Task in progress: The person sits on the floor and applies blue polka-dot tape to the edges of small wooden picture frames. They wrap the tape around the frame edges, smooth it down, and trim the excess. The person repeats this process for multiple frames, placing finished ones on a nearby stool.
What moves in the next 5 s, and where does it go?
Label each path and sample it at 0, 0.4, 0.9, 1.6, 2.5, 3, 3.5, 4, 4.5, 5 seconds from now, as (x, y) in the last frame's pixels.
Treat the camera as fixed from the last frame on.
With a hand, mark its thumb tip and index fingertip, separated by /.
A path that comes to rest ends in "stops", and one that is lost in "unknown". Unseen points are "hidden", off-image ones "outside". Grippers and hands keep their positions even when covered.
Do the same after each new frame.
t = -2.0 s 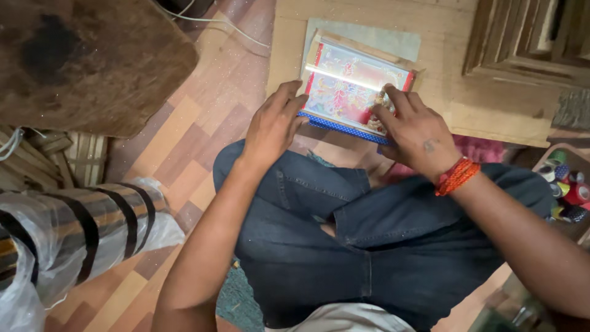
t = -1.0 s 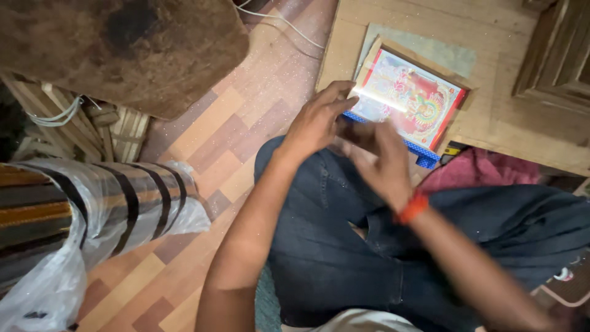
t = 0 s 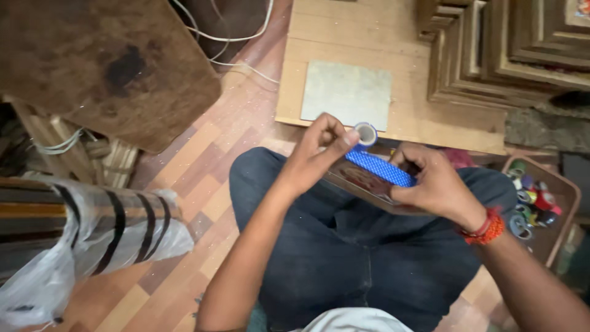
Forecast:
small wooden picture frame with red deity print: (376, 180) (351, 172) (368, 165) (419, 185) (425, 189) (431, 189) (393, 175) (396, 181) (392, 185) (383, 181)
roll of blue polka-dot tape: (364, 135) (317, 134) (334, 134) (342, 144) (340, 149) (334, 145) (333, 140) (335, 142) (321, 143) (317, 143)
left hand: (354, 136)/(344, 139) (324, 145)/(314, 142) (348, 160)/(337, 117) (368, 173)/(339, 125) (364, 170)/(330, 128) (370, 168)/(320, 128) (369, 166)/(321, 123) (370, 168)/(323, 124) (350, 165)/(321, 129) (341, 163)/(319, 130)
right hand: (393, 189)/(398, 173) (371, 184)/(373, 169) (387, 180)/(386, 166) (373, 190)/(379, 154) (367, 164)/(367, 142) (374, 161)/(369, 142) (425, 184)/(424, 161) (446, 198)/(451, 186) (456, 204)/(457, 188) (427, 200)/(445, 188)

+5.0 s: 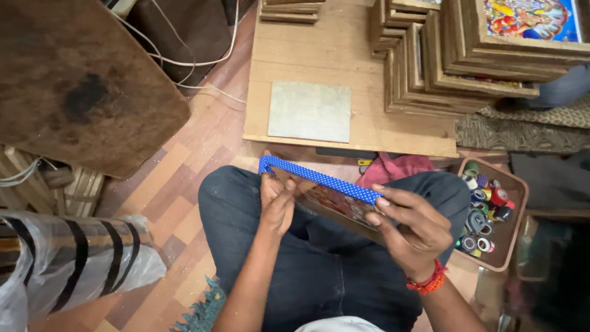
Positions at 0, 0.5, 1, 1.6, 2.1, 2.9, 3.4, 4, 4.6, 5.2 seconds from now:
small wooden picture frame with red deity print: (330, 196) (322, 185) (317, 212) (347, 215) (336, 194) (327, 188) (326, 191) (319, 190) (316, 196) (326, 210)
roll of blue polka-dot tape: (266, 164) (241, 165) (320, 195) (364, 188) (304, 132) (273, 135) (271, 141) (268, 142) (265, 143) (263, 161)
left hand: (292, 182)/(271, 151) (284, 176)/(252, 147) (334, 214)/(330, 163) (343, 219)/(359, 197) (330, 154)/(307, 116) (306, 149)/(277, 113) (304, 153)/(274, 116) (301, 153)/(271, 116) (287, 151)/(268, 118) (299, 171)/(264, 136)
right hand: (368, 211)/(380, 198) (383, 194)/(408, 187) (348, 228)/(353, 216) (362, 224)/(361, 210) (358, 206)/(361, 198) (353, 201)/(356, 188) (351, 204)/(355, 193) (374, 191)/(366, 168) (297, 160)/(301, 142) (328, 183)/(326, 169)

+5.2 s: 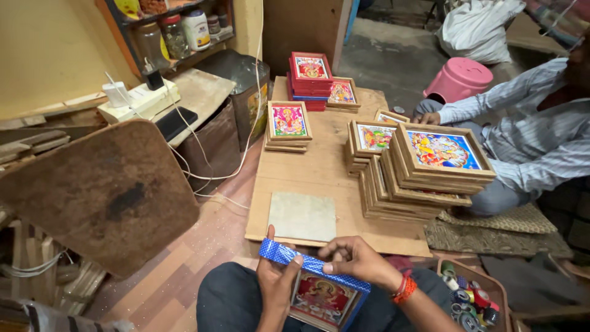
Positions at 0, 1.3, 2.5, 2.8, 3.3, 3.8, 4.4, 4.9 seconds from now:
small wooden picture frame with red deity print: (324, 295) (320, 286) (321, 281) (321, 282) (320, 280) (318, 281) (316, 286) (318, 291)
roll of blue polka-dot tape: (270, 250) (260, 253) (264, 254) (264, 254) (263, 255) (262, 256) (258, 265) (258, 272)
left hand: (300, 258)/(272, 230) (294, 255)/(266, 235) (295, 257)/(267, 234) (295, 256)/(267, 233) (295, 257)/(267, 234) (295, 259)/(267, 235) (291, 267)/(261, 243) (291, 275)/(261, 249)
right hand: (325, 268)/(323, 257) (384, 295)/(384, 284) (325, 255)/(326, 243) (326, 260)/(326, 247) (329, 258)/(331, 244) (327, 256)/(329, 243) (344, 272)/(341, 240) (344, 280)/(338, 243)

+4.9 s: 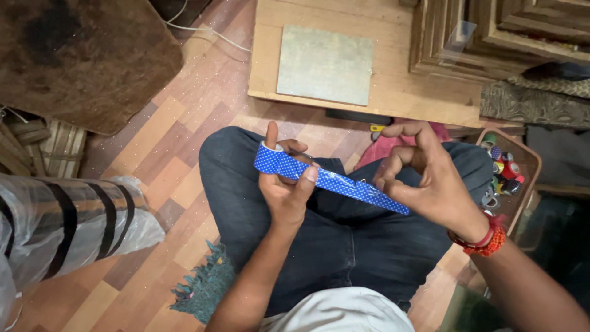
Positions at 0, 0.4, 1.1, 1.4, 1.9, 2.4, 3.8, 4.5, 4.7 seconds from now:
small wooden picture frame with red deity print: (347, 188) (354, 184) (341, 177) (341, 173) (344, 180) (342, 186) (327, 189) (365, 217) (360, 213)
roll of blue polka-dot tape: (268, 159) (272, 155) (271, 141) (273, 142) (270, 150) (270, 162) (281, 168) (300, 196) (319, 240)
left hand: (313, 167)/(271, 127) (320, 164)/(278, 122) (316, 148)/(281, 113) (317, 146)/(279, 113) (314, 153)/(271, 119) (313, 163)/(270, 133) (311, 193)/(277, 140) (342, 224)/(301, 163) (376, 258)/(335, 211)
right hand: (385, 181)/(387, 132) (397, 137)/(399, 102) (367, 197)/(372, 175) (368, 183)/(373, 159) (389, 199)/(390, 175) (367, 206)/(370, 183) (331, 203)/(306, 174) (377, 230)/(400, 211) (406, 232)/(429, 233)

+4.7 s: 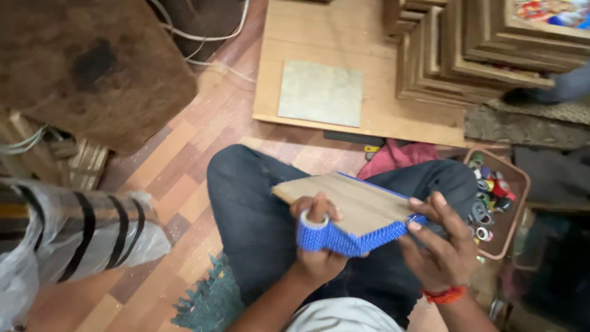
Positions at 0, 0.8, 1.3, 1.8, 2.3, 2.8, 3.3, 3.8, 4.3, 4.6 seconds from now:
small wooden picture frame with red deity print: (350, 207) (303, 200) (302, 203) (301, 201) (299, 202) (298, 200) (297, 200) (298, 200) (299, 200) (304, 198)
roll of blue polka-dot tape: (313, 231) (273, 226) (277, 230) (274, 225) (274, 224) (274, 221) (272, 220) (271, 216) (270, 213) (267, 210)
left hand: (366, 248)/(326, 202) (321, 223)/(275, 191) (310, 226)/(285, 196) (319, 225)/(278, 189) (319, 226)/(281, 189) (320, 225)/(280, 185) (317, 222)/(278, 186) (312, 218)/(277, 181) (318, 221)/(277, 178) (318, 221)/(273, 174)
right hand: (395, 227)/(414, 224) (340, 214)/(351, 200) (345, 229)/(348, 206) (340, 218)/(357, 218) (357, 216)/(373, 189) (350, 214)/(376, 226) (357, 203)/(375, 201) (357, 205)/(373, 196) (350, 209)/(359, 184) (353, 213)/(360, 189)

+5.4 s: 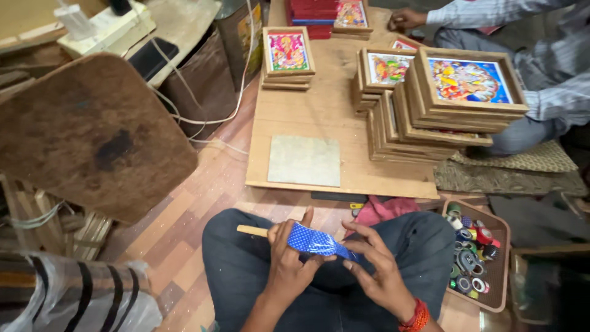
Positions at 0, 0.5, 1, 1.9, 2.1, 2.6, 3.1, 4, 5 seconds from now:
small wooden picture frame with red deity print: (304, 243) (335, 234) (334, 227) (324, 221) (320, 221) (317, 224) (317, 225) (329, 239) (325, 250)
roll of blue polka-dot tape: (301, 237) (343, 211) (272, 172) (259, 176) (263, 178) (259, 179) (259, 177) (248, 196) (247, 216)
left hand: (334, 257)/(309, 211) (359, 239)/(343, 198) (286, 177)/(273, 162) (289, 181)/(260, 158) (291, 182)/(262, 159) (289, 184)/(260, 161) (282, 184)/(261, 162) (281, 204)/(249, 181) (267, 213)/(249, 200)
right hand: (345, 263)/(342, 245) (356, 247)/(358, 232) (362, 238)/(364, 226) (355, 233)/(360, 214) (376, 205)/(371, 202) (361, 229)/(350, 201) (293, 193)/(303, 188) (292, 235)/(283, 201) (280, 243)/(276, 217)

